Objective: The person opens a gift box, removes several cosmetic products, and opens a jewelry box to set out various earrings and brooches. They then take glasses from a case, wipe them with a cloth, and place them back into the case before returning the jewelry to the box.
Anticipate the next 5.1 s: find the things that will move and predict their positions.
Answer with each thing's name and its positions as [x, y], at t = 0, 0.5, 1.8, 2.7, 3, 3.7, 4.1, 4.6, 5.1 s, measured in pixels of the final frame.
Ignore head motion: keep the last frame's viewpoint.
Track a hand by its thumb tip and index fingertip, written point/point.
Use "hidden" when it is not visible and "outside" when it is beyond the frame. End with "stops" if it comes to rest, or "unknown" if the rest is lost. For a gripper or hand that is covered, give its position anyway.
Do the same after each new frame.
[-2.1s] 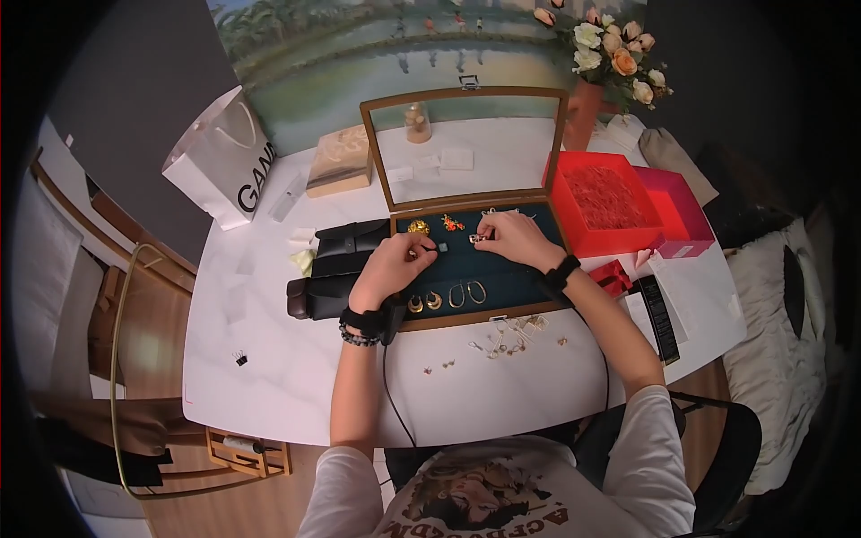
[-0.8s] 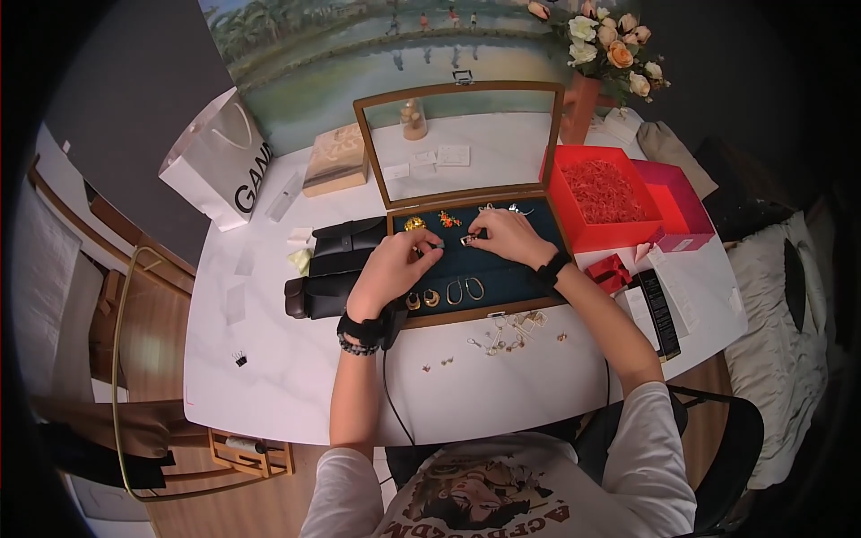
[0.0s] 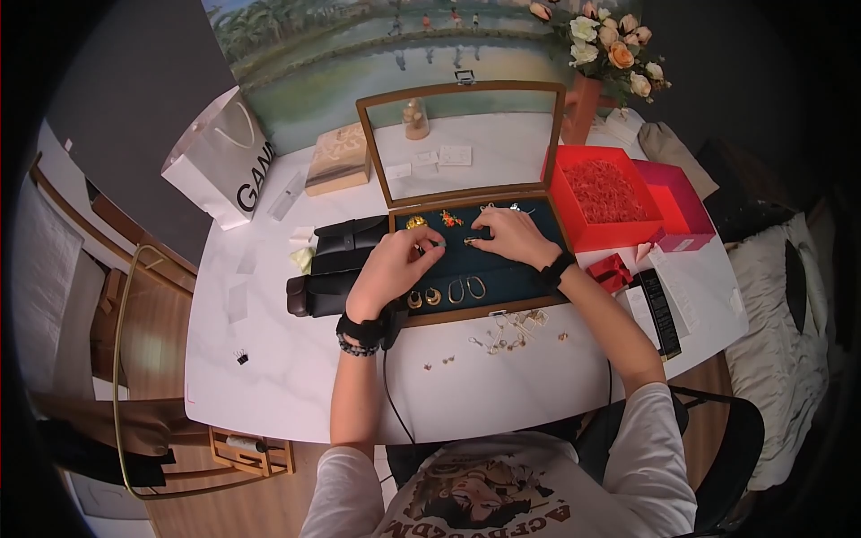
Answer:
left hand: [442, 252]/[438, 243] [443, 253]/[439, 245] [441, 254]/[438, 246] [422, 243]/[418, 237] [457, 264]/[453, 261] [519, 338]/[519, 330] [565, 336]/[564, 325] [509, 250]/[507, 247] [498, 228]/[499, 223]
right hand: [477, 243]/[478, 229] [472, 241]/[473, 231] [469, 234]/[485, 241] [493, 213]/[505, 218] [533, 288]/[540, 291] [568, 338]/[570, 338] [572, 326]/[567, 334] [574, 340]/[572, 335] [541, 256]/[540, 254]

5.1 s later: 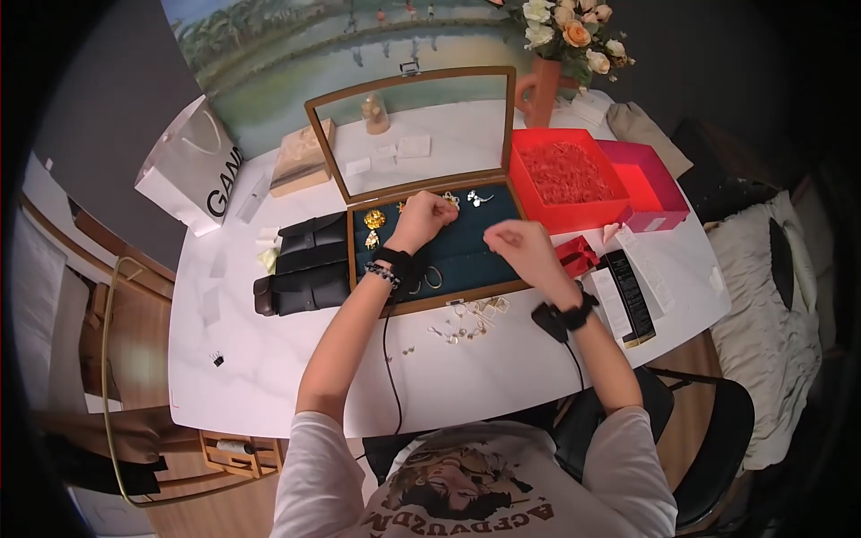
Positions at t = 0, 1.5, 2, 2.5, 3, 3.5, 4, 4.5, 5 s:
tiny silver stud earring: hidden hidden hidden [447, 319] [454, 294] [484, 211] stops
left hand: [452, 216]/[454, 211] [446, 209]/[446, 205] [418, 307]/[419, 301] [423, 335]/[423, 328] [427, 328]/[425, 325] stops
right hand: [493, 241]/[492, 239] [473, 204]/[472, 203] [465, 318]/[466, 319] [449, 319]/[455, 322] [458, 295]/[458, 293] [483, 208]/[484, 209] stops

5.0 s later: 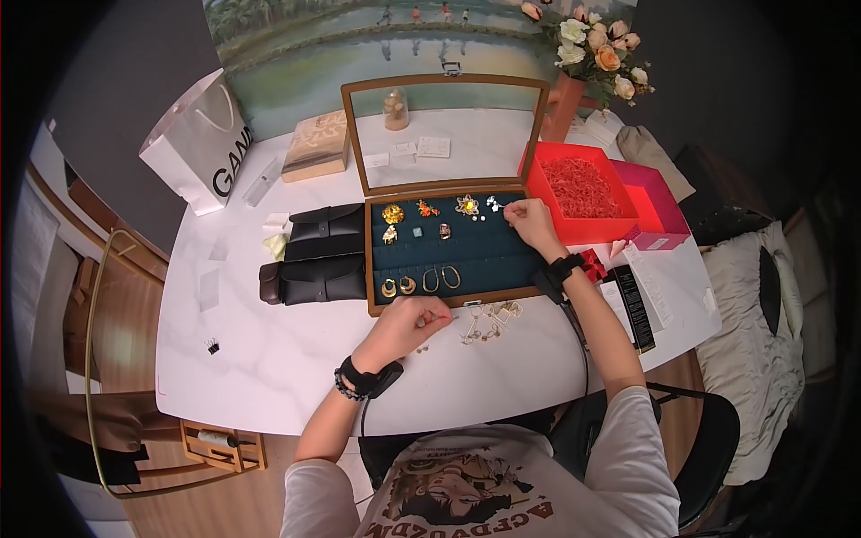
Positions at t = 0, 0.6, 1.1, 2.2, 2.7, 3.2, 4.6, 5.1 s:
small silver loop earring: [456, 316] [467, 293] [495, 262] [519, 214] stops
gold circle and triangle earring: hidden hidden hidden hidden hidden hidden [488, 307] [485, 268]
gold circle and triangle earring: hidden hidden hidden hidden hidden [495, 317] [506, 301] [499, 264]
left hand: [448, 320]/[448, 317] [460, 296]/[461, 285] [487, 259]/[483, 239] [450, 234]/[453, 226] [454, 267]/[453, 260] [470, 332]/[470, 322] [481, 307]/[483, 293] [482, 260]/[487, 253]
right hand: [507, 212]/[506, 211] [491, 245]/[489, 239] [504, 261]/[502, 262] [525, 206]/[524, 208] [531, 279]/[531, 279] [512, 311]/[510, 308] [513, 293]/[510, 287] [503, 255]/[500, 247]

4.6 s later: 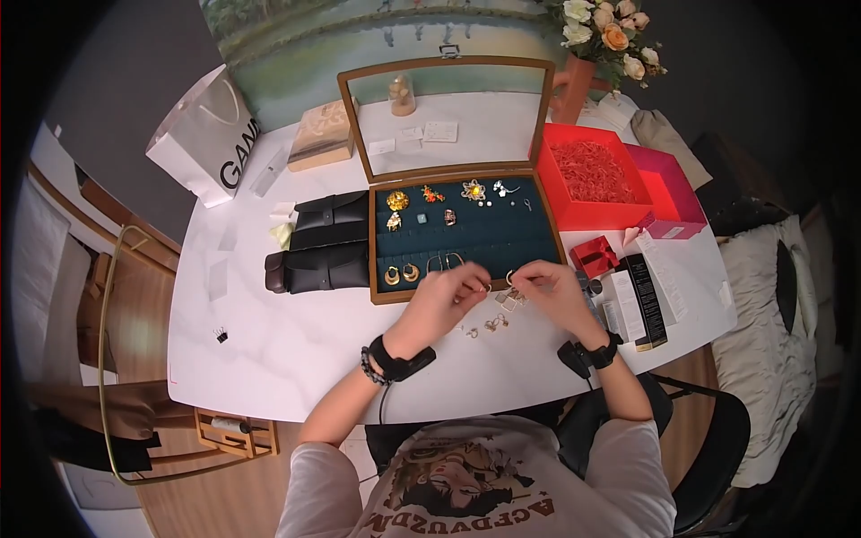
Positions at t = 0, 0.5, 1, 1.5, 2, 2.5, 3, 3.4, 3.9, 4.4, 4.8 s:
gold circle and triangle earring: [488, 296] [487, 255] [485, 264] stops
gold circle and triangle earring: [510, 289] [503, 251] [500, 261] stops
square drop earring: hidden hidden hidden hidden hidden hidden hidden [540, 315] [551, 290] [533, 262] [515, 260]
left hand: [482, 296]/[485, 281] [486, 247]/[491, 240] [482, 251]/[481, 243] [483, 243]/[480, 234] [517, 307]/[515, 303] [514, 305]/[514, 295] [514, 303]/[509, 308] [519, 300]/[517, 301] [530, 304]/[526, 303] [527, 311]/[524, 309] [525, 311]/[522, 307]
right hand: [517, 282]/[514, 275] [508, 242]/[505, 233] [501, 251]/[501, 249] [509, 244]/[512, 243] [531, 298]/[532, 292] [543, 311]/[543, 304] [540, 322]/[539, 316] [545, 316]/[547, 313] [556, 292]/[556, 291] [533, 249]/[531, 252] [522, 253]/[523, 259]

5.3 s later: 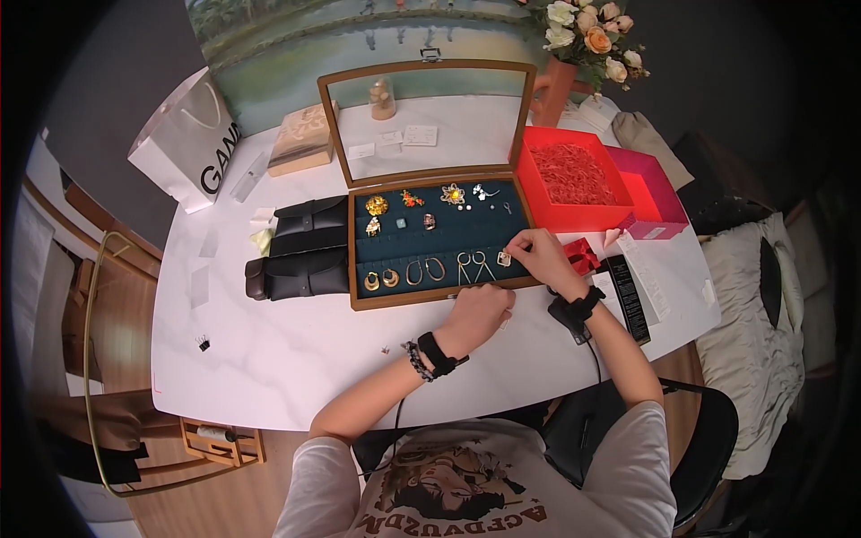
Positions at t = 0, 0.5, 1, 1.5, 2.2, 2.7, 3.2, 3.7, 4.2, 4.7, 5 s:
square drop earring: hidden [508, 265] [529, 252] [523, 266] [520, 262] stops
left hand: [508, 312]/[504, 309] [505, 254]/[504, 253] [525, 244]/[529, 240] [498, 278]/[505, 267] [502, 291]/[503, 276] [508, 281]/[504, 255] [509, 276]/[505, 252] [454, 258]/[461, 235] [390, 253]/[391, 244] [463, 346]/[469, 330] [476, 329]/[472, 320]
right hand: [510, 248]/[513, 248] [516, 267]/[511, 260] [538, 249]/[534, 244] [522, 254]/[520, 256] [515, 249]/[514, 247] [519, 252]/[520, 250] [523, 256]/[522, 247] [522, 271]/[524, 256] [518, 287]/[522, 273] [487, 331]/[489, 327] [489, 324]/[494, 321]

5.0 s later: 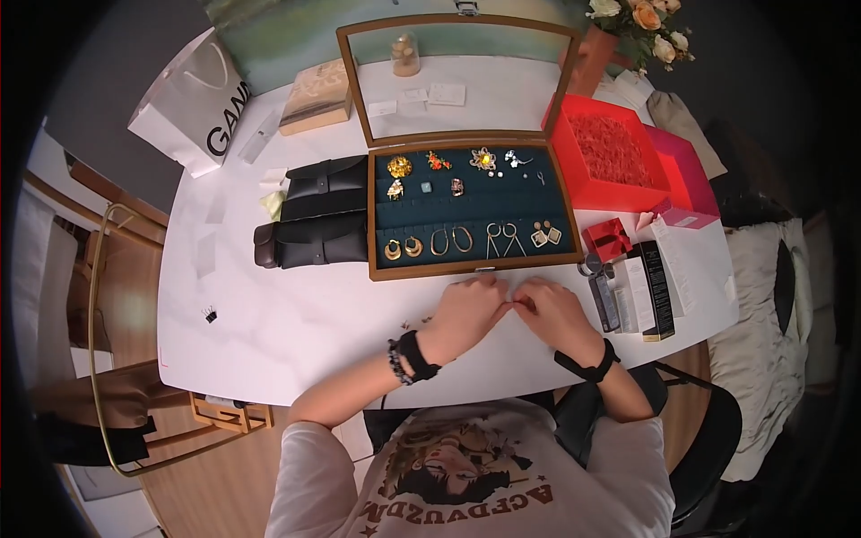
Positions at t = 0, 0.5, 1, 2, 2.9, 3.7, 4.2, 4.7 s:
small gold dangling earring: hidden hidden [505, 285] [392, 218] stops
small gold dangling earring: [513, 304] [523, 300] [535, 295] [407, 215] stops
small silver earring: hidden hidden hidden hidden hidden [488, 294] [449, 229] [429, 205]
left hand: [504, 309]/[501, 298] [494, 307]/[489, 298] [501, 288]/[499, 284] [392, 210]/[387, 211] [390, 203]/[382, 201] [424, 279]/[420, 276] [400, 231]/[397, 232] [391, 231]/[389, 231]
right hand: [519, 304]/[524, 301] [526, 307]/[530, 305] [536, 295]/[540, 294] [407, 208]/[410, 213] [409, 194]/[419, 197] [491, 296]/[499, 295] [453, 223]/[454, 223] [430, 203]/[434, 203]

